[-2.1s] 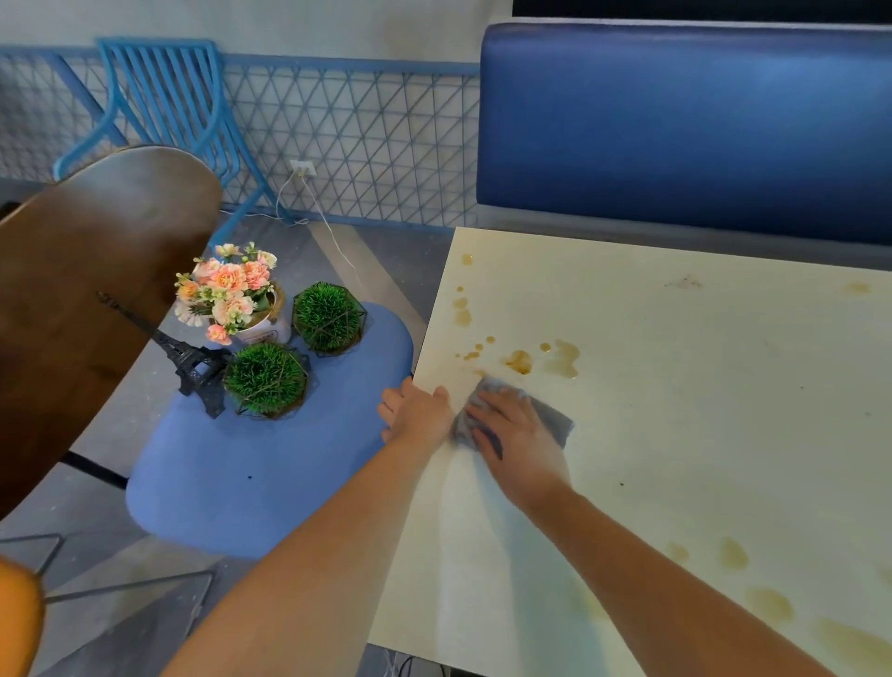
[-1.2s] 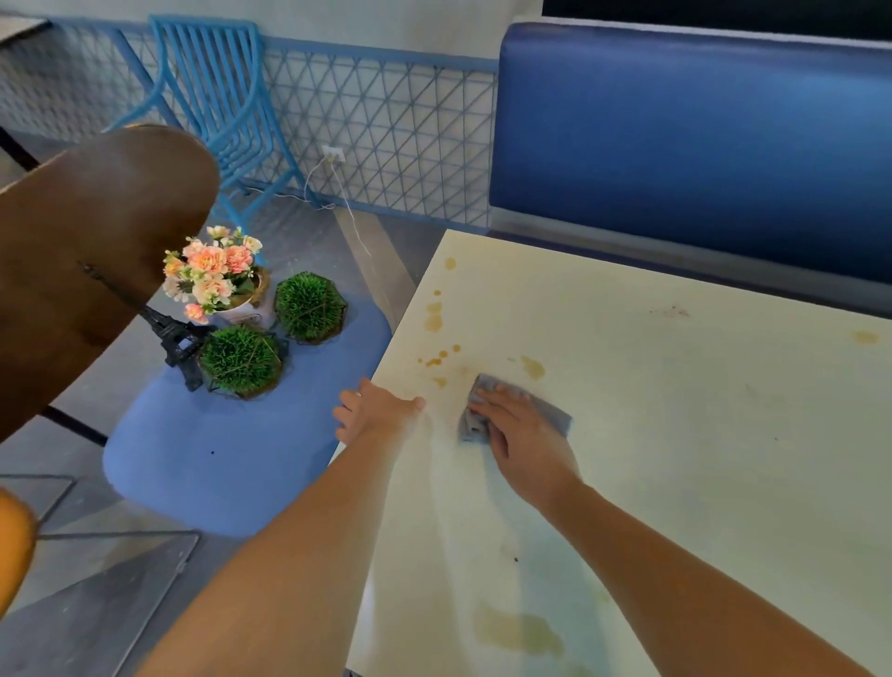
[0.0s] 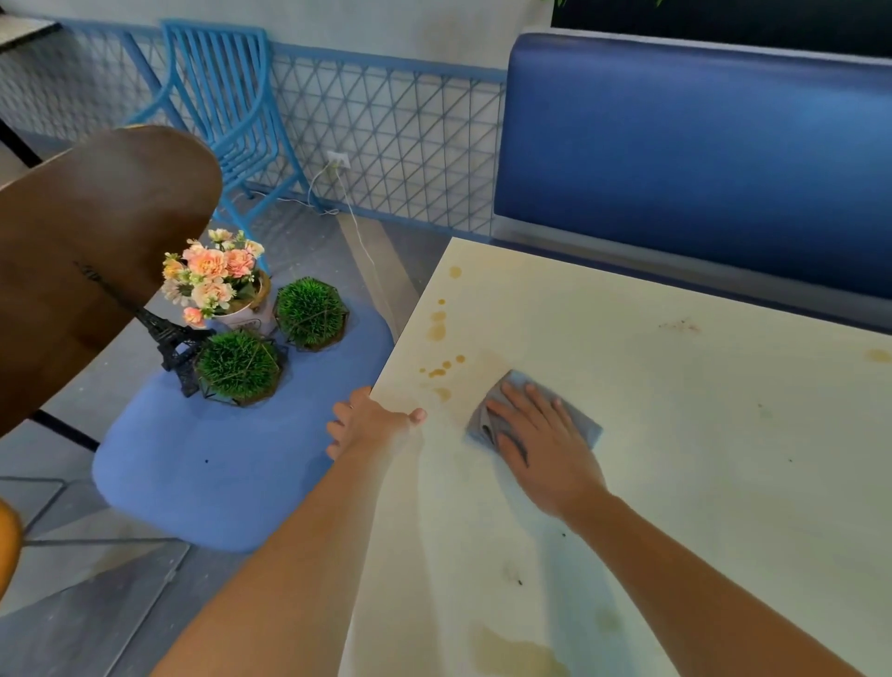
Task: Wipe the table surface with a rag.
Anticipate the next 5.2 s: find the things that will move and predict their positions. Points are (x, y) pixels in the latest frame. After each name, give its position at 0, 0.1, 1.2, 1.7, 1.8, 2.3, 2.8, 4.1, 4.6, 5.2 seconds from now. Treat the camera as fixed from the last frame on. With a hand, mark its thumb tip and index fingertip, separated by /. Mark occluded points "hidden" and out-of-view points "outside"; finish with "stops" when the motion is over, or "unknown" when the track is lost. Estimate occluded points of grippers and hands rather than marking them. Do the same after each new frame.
gray rag: (534, 417) (555, 403) (440, 398) (487, 364) (472, 370) (460, 334) (465, 322) (510, 276) (501, 287) (576, 333)
left hand: (418, 406)/(365, 394) (419, 406)/(365, 393) (378, 369)/(376, 370) (401, 357)/(413, 359) (409, 345)/(412, 361) (408, 325)/(415, 311) (413, 324)/(423, 306) (426, 306)/(435, 298) (419, 301)/(427, 296) (467, 321)/(482, 293)
right hand: (505, 434)/(493, 397) (526, 413)/(522, 380) (407, 408)/(408, 381) (456, 362)/(470, 333) (438, 372)/(450, 346) (442, 341)/(424, 322) (451, 322)/(438, 296) (494, 275)/(477, 260) (476, 287)/(472, 262) (557, 331)/(551, 304)

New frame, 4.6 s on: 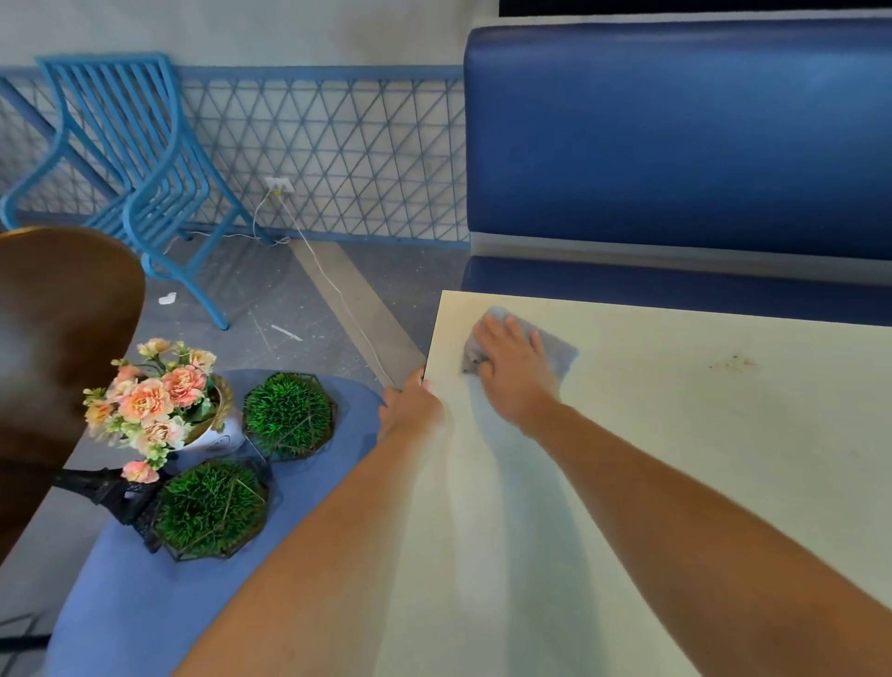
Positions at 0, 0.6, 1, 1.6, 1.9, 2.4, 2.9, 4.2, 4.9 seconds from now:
gray rag: (519, 348) (620, 392) (707, 429) (766, 431) (807, 383) (783, 379) (751, 389) (808, 353) (843, 389)
left hand: (423, 380)/(428, 366) (491, 405)/(499, 363) (585, 413)/(591, 386) (687, 404)/(648, 356) (685, 405)/(649, 350) (679, 406)/(646, 350) (691, 410)/(650, 350) (676, 408)/(638, 349) (684, 405)/(650, 358)
right hand: (489, 354)/(476, 321) (598, 395)/(581, 359) (687, 431)/(669, 387) (742, 433)/(716, 396) (781, 375)/(765, 341) (767, 379)/(734, 389) (722, 392)/(699, 351) (782, 349)/(766, 315) (819, 390)/(793, 351)

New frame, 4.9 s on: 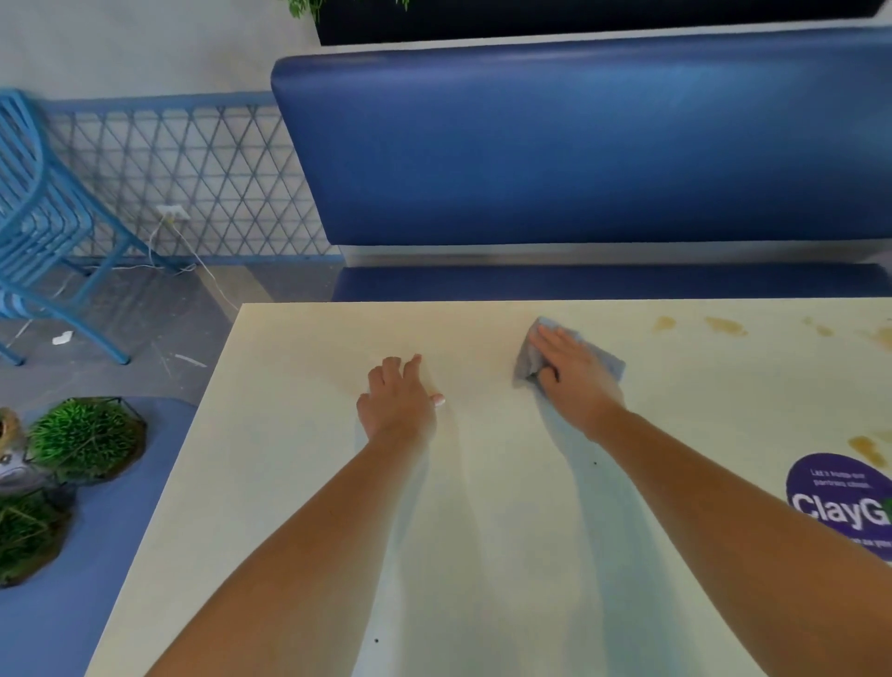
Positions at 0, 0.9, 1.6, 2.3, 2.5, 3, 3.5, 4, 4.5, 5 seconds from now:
gray rag: (569, 359) (656, 453) (617, 514) (437, 556) (462, 506) (441, 573) (407, 662) outside outside outside
left hand: (436, 387)/(411, 348) (518, 440)/(508, 399) (477, 485)/(484, 461) (312, 559)/(307, 504) (312, 556)/(309, 500) (314, 556)/(311, 500) (242, 652)/(273, 587) outside outside outside
right hand: (548, 361)/(535, 330) (632, 461)/(616, 418) (588, 533)/(567, 493) (410, 576)/(387, 537) (432, 504)/(411, 488) (407, 584)/(394, 533) (375, 655)/(348, 628) outside/(308, 676) outside/(318, 662) outside

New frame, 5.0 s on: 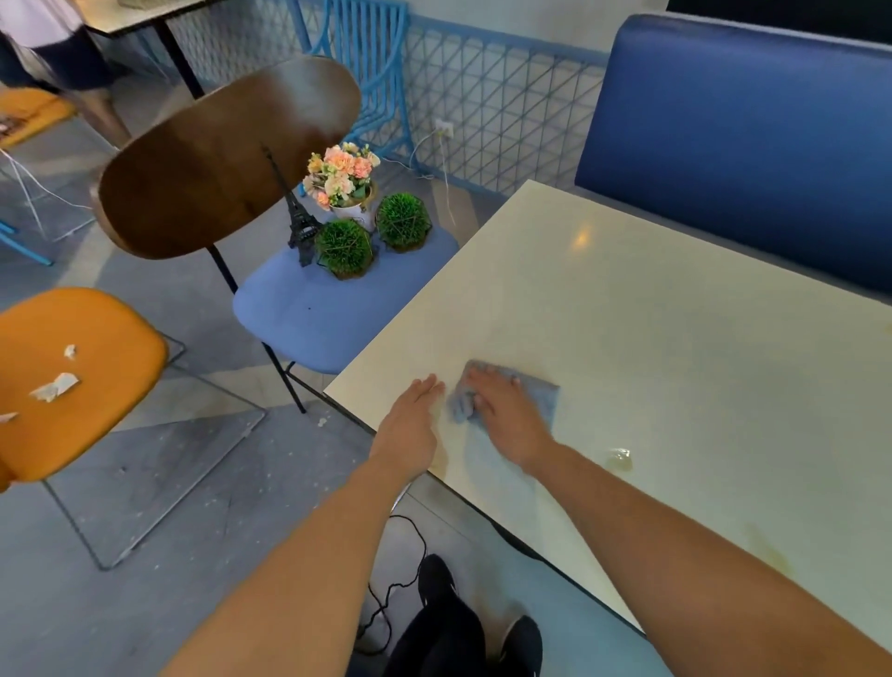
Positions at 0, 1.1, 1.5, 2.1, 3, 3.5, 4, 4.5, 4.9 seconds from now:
gray rag: (505, 398) (492, 481) (501, 489) (631, 469) (682, 513) (781, 568) (735, 593) (691, 598) (722, 633)
left hand: (416, 418)/(435, 378) (388, 447)/(412, 396) (409, 433)/(411, 398) (521, 448)/(531, 414) (576, 444)/(562, 423) (649, 468)/(672, 447) (674, 500)/(688, 466) (672, 495)/(686, 464) (667, 493)/(679, 466)
right hand: (483, 398)/(466, 377) (460, 502)/(444, 481) (463, 506)/(452, 479) (596, 462)/(599, 430) (645, 505)/(654, 459) (758, 545)/(732, 517) (702, 564)/(698, 529) (651, 577)/(671, 536) (690, 606)/(715, 567)

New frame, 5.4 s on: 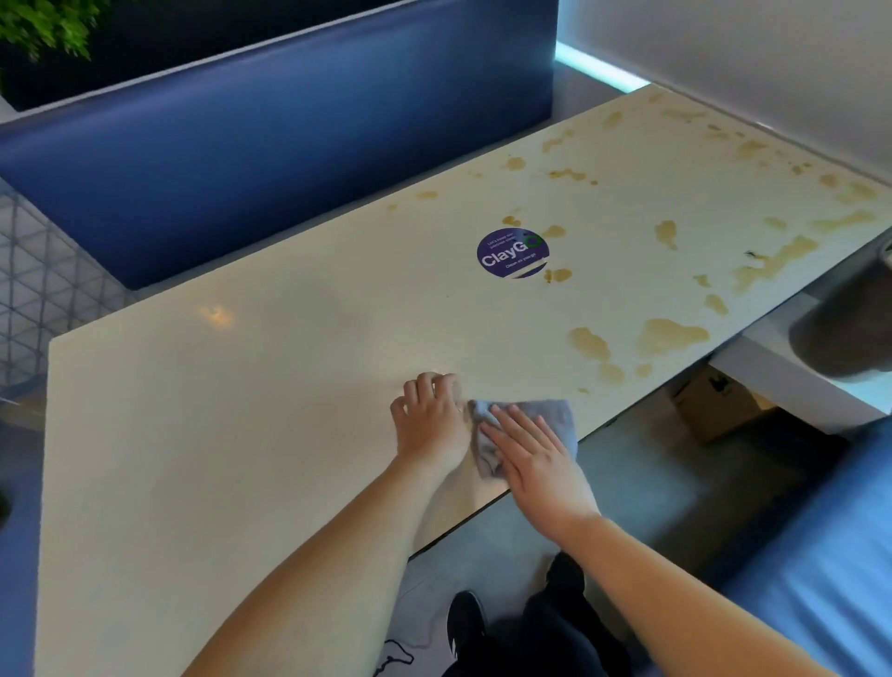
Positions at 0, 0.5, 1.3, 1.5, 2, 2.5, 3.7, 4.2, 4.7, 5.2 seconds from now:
gray rag: (524, 438) (598, 403) (614, 366) (610, 337) (594, 352) (601, 352) (661, 342) (643, 299) (604, 268) (580, 280)
left hand: (455, 396)/(452, 372) (504, 372)/(505, 345) (527, 350)/(517, 327) (526, 349)/(515, 327) (514, 346)/(515, 325) (513, 351)/(520, 327) (571, 311)/(539, 303) (547, 299)/(548, 298) (515, 310)/(489, 291) (515, 309)/(486, 290)
right hand: (505, 455)/(482, 425) (580, 415)/(560, 385) (600, 377)/(576, 359) (587, 346)/(572, 317) (575, 357)/(555, 339) (574, 354)/(562, 337) (646, 351)/(618, 328) (627, 305)/(601, 291) (588, 271)/(573, 246) (566, 288)/(543, 262)

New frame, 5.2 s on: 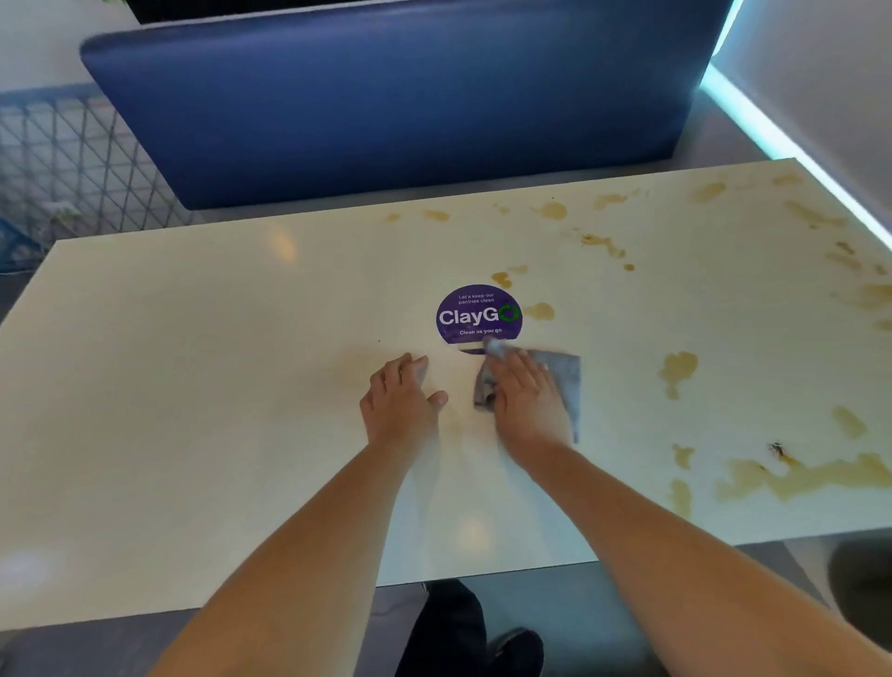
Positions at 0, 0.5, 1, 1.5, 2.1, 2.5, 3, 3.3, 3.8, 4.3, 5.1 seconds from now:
gray rag: (528, 385) (499, 396) (570, 371) (586, 323) (535, 321) (547, 311) (567, 292) (524, 296) (522, 275) (505, 254) (462, 221)
left hand: (437, 387)/(419, 352) (438, 384)/(423, 354) (415, 358)/(418, 355) (465, 321)/(434, 298) (480, 329)/(436, 292) (479, 330)/(437, 294) (474, 305)/(438, 292) (437, 290)/(433, 272) (440, 290)/(431, 270) (406, 255)/(414, 254) (398, 245)/(349, 222)
right hand: (506, 388)/(496, 345) (483, 408)/(457, 379) (541, 376)/(537, 350) (565, 315)/(563, 289) (519, 330)/(497, 305) (527, 316)/(506, 307) (546, 287)/(541, 264) (503, 299)/(487, 278) (489, 279)/(492, 253) (475, 250)/(480, 225) (445, 219)/(443, 192)

